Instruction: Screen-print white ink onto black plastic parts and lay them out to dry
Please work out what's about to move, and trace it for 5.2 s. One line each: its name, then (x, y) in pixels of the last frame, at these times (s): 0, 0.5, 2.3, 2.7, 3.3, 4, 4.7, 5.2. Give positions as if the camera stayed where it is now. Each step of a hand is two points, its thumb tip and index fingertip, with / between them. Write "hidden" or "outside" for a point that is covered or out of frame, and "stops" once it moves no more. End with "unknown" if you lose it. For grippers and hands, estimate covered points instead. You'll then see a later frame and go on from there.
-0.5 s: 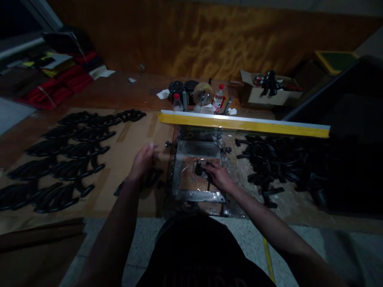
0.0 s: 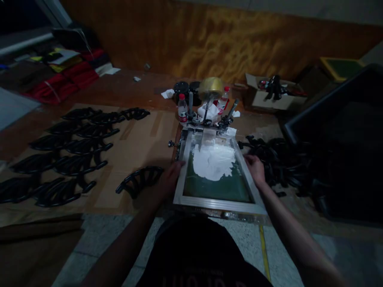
aluminium screen frame with yellow edge: (215, 171) (245, 127) stops
small ink squeegee: (209, 140) (203, 172) hidden hidden hidden hidden hidden (214, 118)
fan-shaped bunch of black plastic handles: (141, 179) (141, 179) (141, 179) (141, 179) (138, 177) (133, 169) (138, 125) (130, 125)
black plastic handle: hidden hidden (111, 199) (116, 192) hidden hidden hidden hidden
black plastic handle: hidden hidden hidden (223, 159) (207, 169) stops
left hand: (179, 163)/(185, 161) (184, 175)/(183, 168) (118, 190)/(130, 195) (125, 185)/(124, 193) (144, 181)/(140, 178) (145, 179)/(140, 170) (141, 133)/(140, 127) (138, 140)/(133, 136)
right hand: (240, 154)/(239, 151) (212, 174)/(206, 173) (243, 157)/(240, 158) (228, 159)/(228, 158) (175, 176)/(171, 176) (145, 179)/(144, 173) (164, 161)/(163, 156) (156, 159)/(157, 155)

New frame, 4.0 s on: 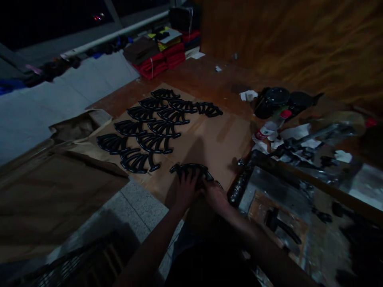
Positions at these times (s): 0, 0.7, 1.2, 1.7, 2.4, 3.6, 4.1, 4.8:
aluminium screen frame with yellow edge: (332, 190) (332, 190) (332, 190) (332, 190) (332, 190) outside outside outside
small ink squeegee: hidden hidden (367, 186) (367, 186) (338, 234) outside stops
fan-shaped bunch of black plastic handles: (193, 172) (208, 125) (200, 122) stops
black plastic handle: (282, 226) (282, 226) (282, 226) (283, 228) hidden (322, 267) (266, 221) (223, 201)
left hand: (199, 188)/(197, 174) (208, 135)/(209, 128) (205, 143)/(201, 135) unknown
right hand: (202, 191)/(202, 181) (219, 175)/(218, 166) (217, 172)/(216, 166) (260, 241)/(260, 219) (305, 218)/(300, 207) (381, 241)/(361, 233) (287, 247)/(278, 238) (367, 270)/(365, 268)

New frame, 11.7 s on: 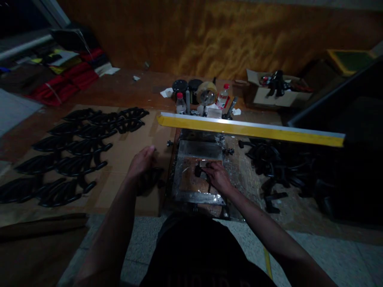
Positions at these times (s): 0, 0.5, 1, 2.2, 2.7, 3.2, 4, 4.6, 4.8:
aluminium screen frame with yellow edge: (245, 129) (214, 172) (207, 172) stops
small ink squeegee: (214, 113) (214, 113) (203, 177) hidden hidden (212, 113) (208, 146) (198, 174) (201, 167)
black plastic handle: (202, 171) hidden hidden (206, 170) hidden hidden (122, 190) stops
black plastic handle: hidden hidden hidden hidden (271, 177) (221, 167) hidden hidden hidden
left hand: (154, 147)/(157, 152) (178, 163)/(182, 160) (182, 173)/(182, 165) (181, 148)/(189, 148) unknown
right hand: (207, 172)/(201, 169) (244, 150)/(244, 146) (209, 179)/(204, 177) (207, 172)/(209, 170) (266, 181)/(261, 181) (227, 168)/(223, 164) (215, 149)/(217, 139) (208, 178)/(203, 175) (205, 172)/(201, 166)

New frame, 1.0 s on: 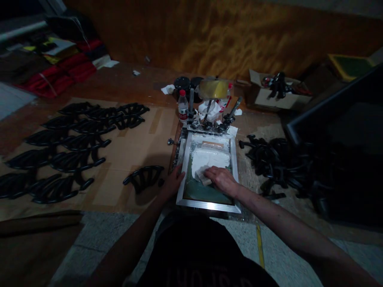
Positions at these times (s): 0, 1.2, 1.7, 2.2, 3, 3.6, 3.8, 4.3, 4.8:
aluminium screen frame with yellow edge: (209, 171) (209, 171) (209, 171) (209, 171) (209, 171) (209, 171) (209, 171) (256, 140) (242, 118)
small ink squeegee: (204, 176) hidden hidden (216, 112) (211, 146) (201, 173) (205, 166) (217, 119) hidden
black plastic handle: hidden (208, 169) hidden hidden (122, 188) stops
black plastic handle: hidden hidden (270, 178) (222, 167) hidden hidden hidden (206, 169) (177, 178)
left hand: (184, 172)/(183, 164) (185, 147)/(192, 147) unknown
right hand: (211, 178)/(206, 177) (209, 171)/(210, 170) (266, 181)/(260, 181) (229, 168)/(225, 164) (218, 149)/(220, 138) (210, 178)/(205, 175) (207, 171)/(203, 165) (229, 155)/(230, 157) (178, 179)/(177, 178)

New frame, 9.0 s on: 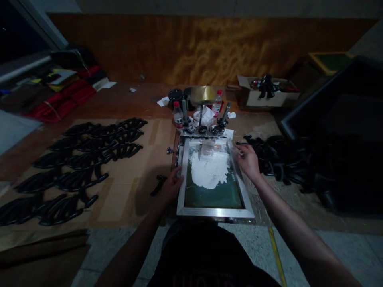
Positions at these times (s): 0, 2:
aluminium screen frame with yellow edge: (212, 175) (242, 137)
right hand: (232, 154)/(230, 146) (226, 183)/(223, 179)

